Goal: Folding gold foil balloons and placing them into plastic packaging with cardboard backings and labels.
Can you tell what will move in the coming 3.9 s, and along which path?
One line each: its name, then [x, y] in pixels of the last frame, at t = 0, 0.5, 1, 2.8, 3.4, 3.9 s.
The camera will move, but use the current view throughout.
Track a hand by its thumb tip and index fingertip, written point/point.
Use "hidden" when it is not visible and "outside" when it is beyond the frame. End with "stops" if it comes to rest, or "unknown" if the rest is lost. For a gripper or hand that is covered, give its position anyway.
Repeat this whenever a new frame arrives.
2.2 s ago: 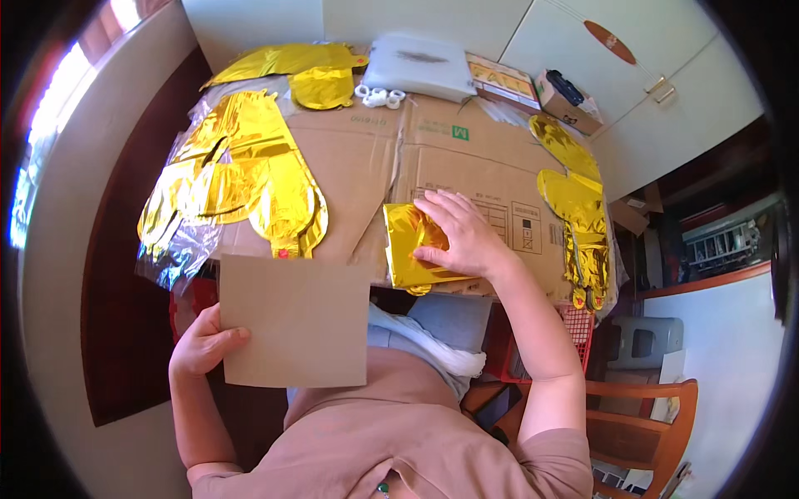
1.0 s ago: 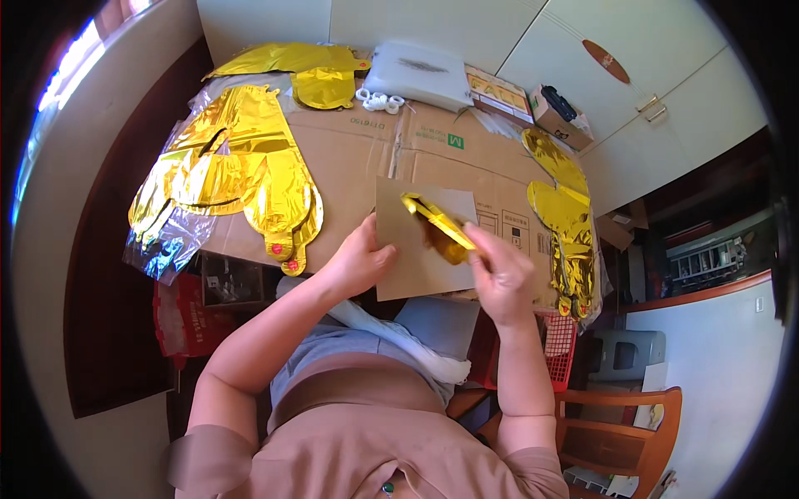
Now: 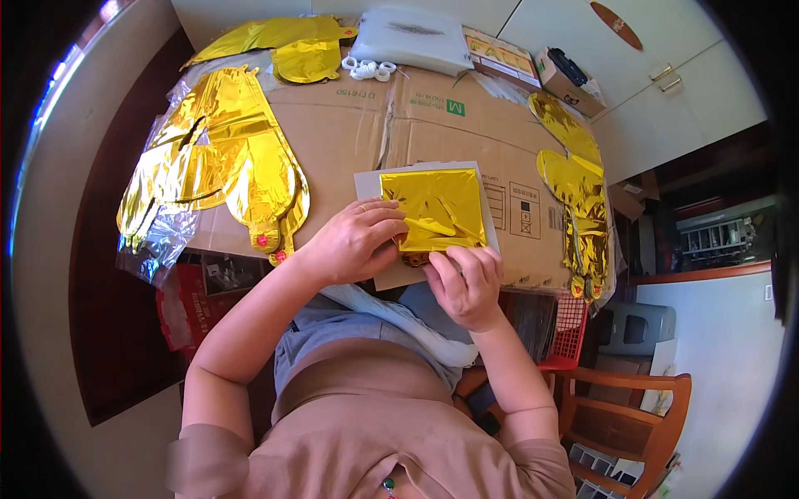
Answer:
folded gold foil balloon bundle: [432, 213] [434, 210] [433, 212] [422, 222] [417, 226] [416, 230]
left hand: [392, 249]/[404, 227] [396, 249]/[403, 230] [391, 251]/[401, 233] [398, 255]/[402, 211] [384, 255]/[386, 216] [376, 247]/[385, 226]
right hand: [431, 269]/[433, 256] [427, 252]/[437, 251] [418, 263]/[422, 258] [431, 217]/[447, 179] [432, 214]/[442, 178] [431, 218]/[440, 184]

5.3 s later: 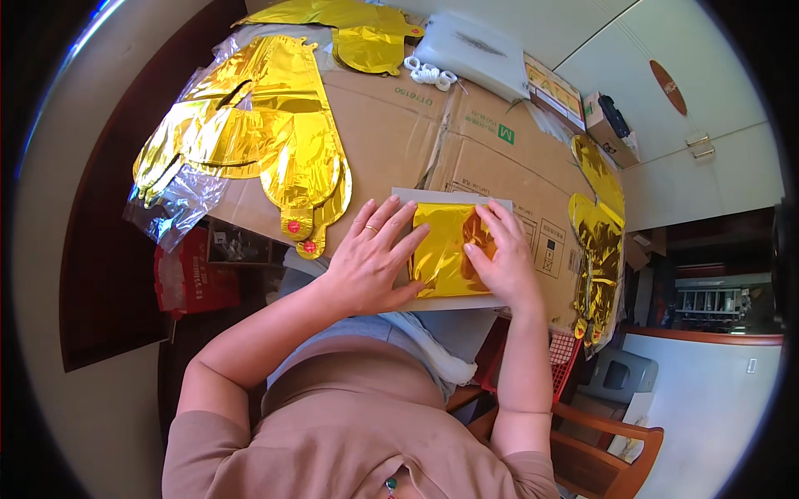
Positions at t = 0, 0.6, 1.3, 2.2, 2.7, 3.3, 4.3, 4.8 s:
folded gold foil balloon bundle: [452, 251] [459, 253] [468, 260] [497, 313] [498, 345] [490, 359] [494, 363] [480, 338]
left hand: [417, 283]/[426, 226] [415, 285]/[425, 230] [415, 286]/[430, 223] [432, 320]/[445, 293] [437, 358]/[448, 339] [434, 384]/[443, 351] [437, 396]/[458, 381] [430, 370]/[436, 344]
right hand: [472, 243]/[482, 206] [494, 227]/[500, 206] [505, 252]/[494, 228] [515, 316]/[527, 282] [531, 334]/[507, 332] [523, 353]/[514, 335] [523, 358]/[512, 330] [526, 323]/[513, 311]

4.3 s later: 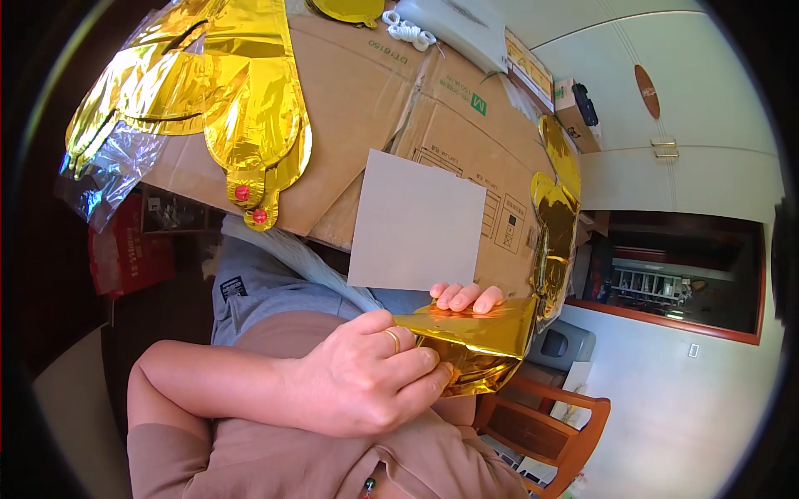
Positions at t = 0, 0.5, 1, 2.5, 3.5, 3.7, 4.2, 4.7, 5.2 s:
folded gold foil balloon bundle: [468, 346] [449, 317] [458, 319] [443, 225] [424, 186] [429, 189] [434, 196] [447, 161] [443, 168]
left hand: [414, 384]/[439, 369] [407, 358]/[413, 331] [413, 354]/[405, 323] [434, 187]/[440, 179] [401, 101]/[424, 93] [406, 113]/[423, 113] [420, 102]/[431, 103] [443, 73]/[442, 70] [442, 110]/[447, 80]
right hand: [492, 338]/[480, 309] [488, 299]/[475, 286] [476, 303]/[469, 286] [497, 215]/[467, 217] [489, 161]/[483, 141] [489, 159]/[483, 141] [488, 158]/[489, 136] [493, 121]/[495, 112] [491, 122]/[496, 114]

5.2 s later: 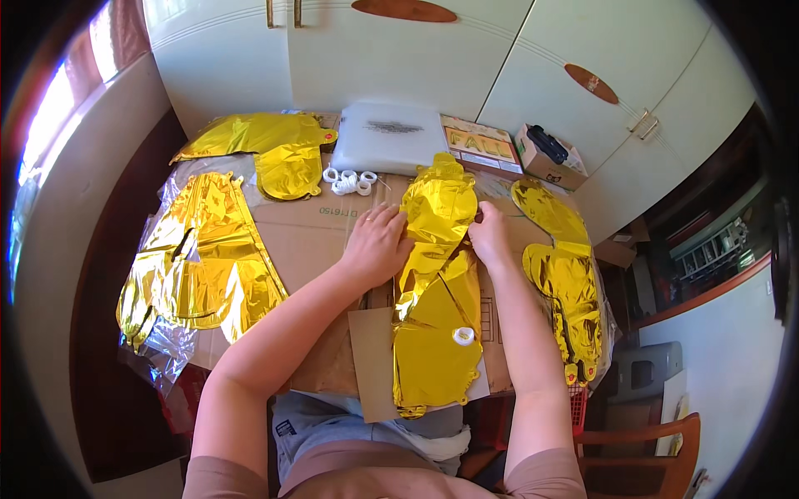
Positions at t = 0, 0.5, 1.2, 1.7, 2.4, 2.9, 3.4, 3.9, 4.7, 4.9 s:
left hand: [409, 239]/[403, 208] [397, 260]/[396, 220] [406, 273]/[413, 231] [401, 269]/[410, 234] [400, 271]/[415, 230] [401, 298]/[414, 231] [397, 319]/[414, 234] unknown
right hand: [468, 220]/[470, 208] [466, 223]/[469, 203] [464, 223]/[468, 202] [461, 221]/[464, 204] [462, 220]/[468, 201] [463, 221]/[468, 203] [462, 221]/[468, 202] [455, 215]/[454, 215] [472, 217]/[468, 214] [473, 218]/[468, 213]

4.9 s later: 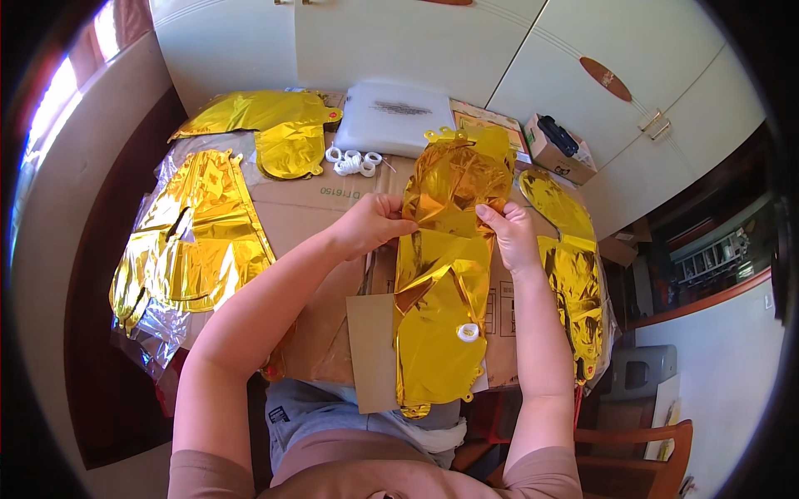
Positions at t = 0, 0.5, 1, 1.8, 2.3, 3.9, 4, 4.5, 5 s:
folded gold foil balloon bundle: [444, 272] [440, 274] [432, 311] [437, 315] [435, 314] [442, 308] stops
small white ribbon roll: [468, 332] [468, 332] [468, 332] [468, 332] [468, 332] [468, 332] [468, 332] [468, 332] [460, 303]
left hand: [416, 227]/[423, 220] [411, 225]/[419, 223] [399, 224]/[413, 217] [395, 225]/[414, 223] [393, 224]/[410, 227] [411, 232]/[417, 204] [412, 238]/[419, 211] stops
right hand: [480, 206]/[475, 200] [471, 227]/[466, 209] [464, 246]/[458, 232] [471, 245]/[468, 219] [479, 238]/[470, 232] [487, 229]/[479, 232] [486, 229]/[480, 231] [491, 327]/[495, 309] [470, 314]/[470, 308]

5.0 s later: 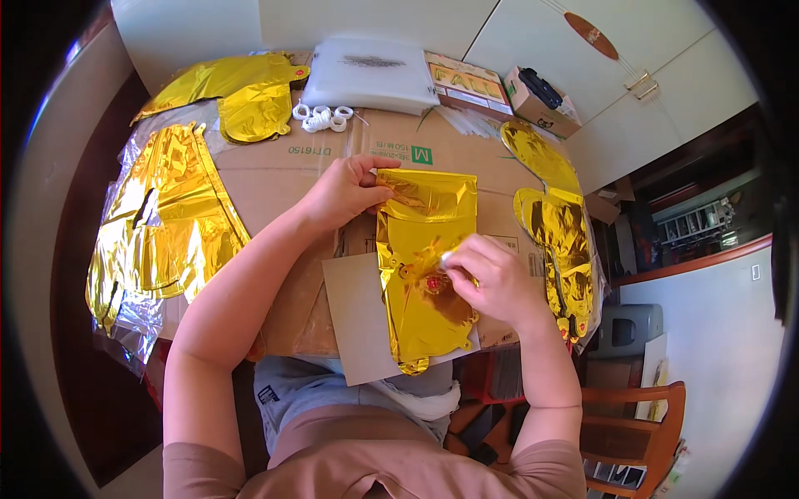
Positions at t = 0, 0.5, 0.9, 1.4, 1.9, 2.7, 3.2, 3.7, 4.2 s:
folded gold foil balloon bundle: [427, 267] [429, 268] [427, 267] [431, 267] [429, 251] [437, 256] [438, 255] [424, 270] [428, 268]
small white ribbon roll: [447, 261] [458, 320] [449, 312] [434, 279] [434, 279] [434, 279] [434, 279] hidden hidden
left hand: [391, 190]/[398, 167] [395, 192]/[400, 168] [391, 193]/[400, 168] [394, 192]/[402, 167] [396, 176]/[408, 139] [401, 230]/[409, 224] [404, 224]/[417, 215] [392, 222]/[409, 219] [381, 225]/[408, 221]
right hand: [457, 272]/[457, 266] [471, 297]/[474, 285] [458, 316]/[461, 309] [480, 215]/[489, 191] [465, 234]/[456, 222] [465, 236]/[460, 219] [474, 237]/[469, 226] [472, 233]/[461, 224] [476, 231]/[466, 220]

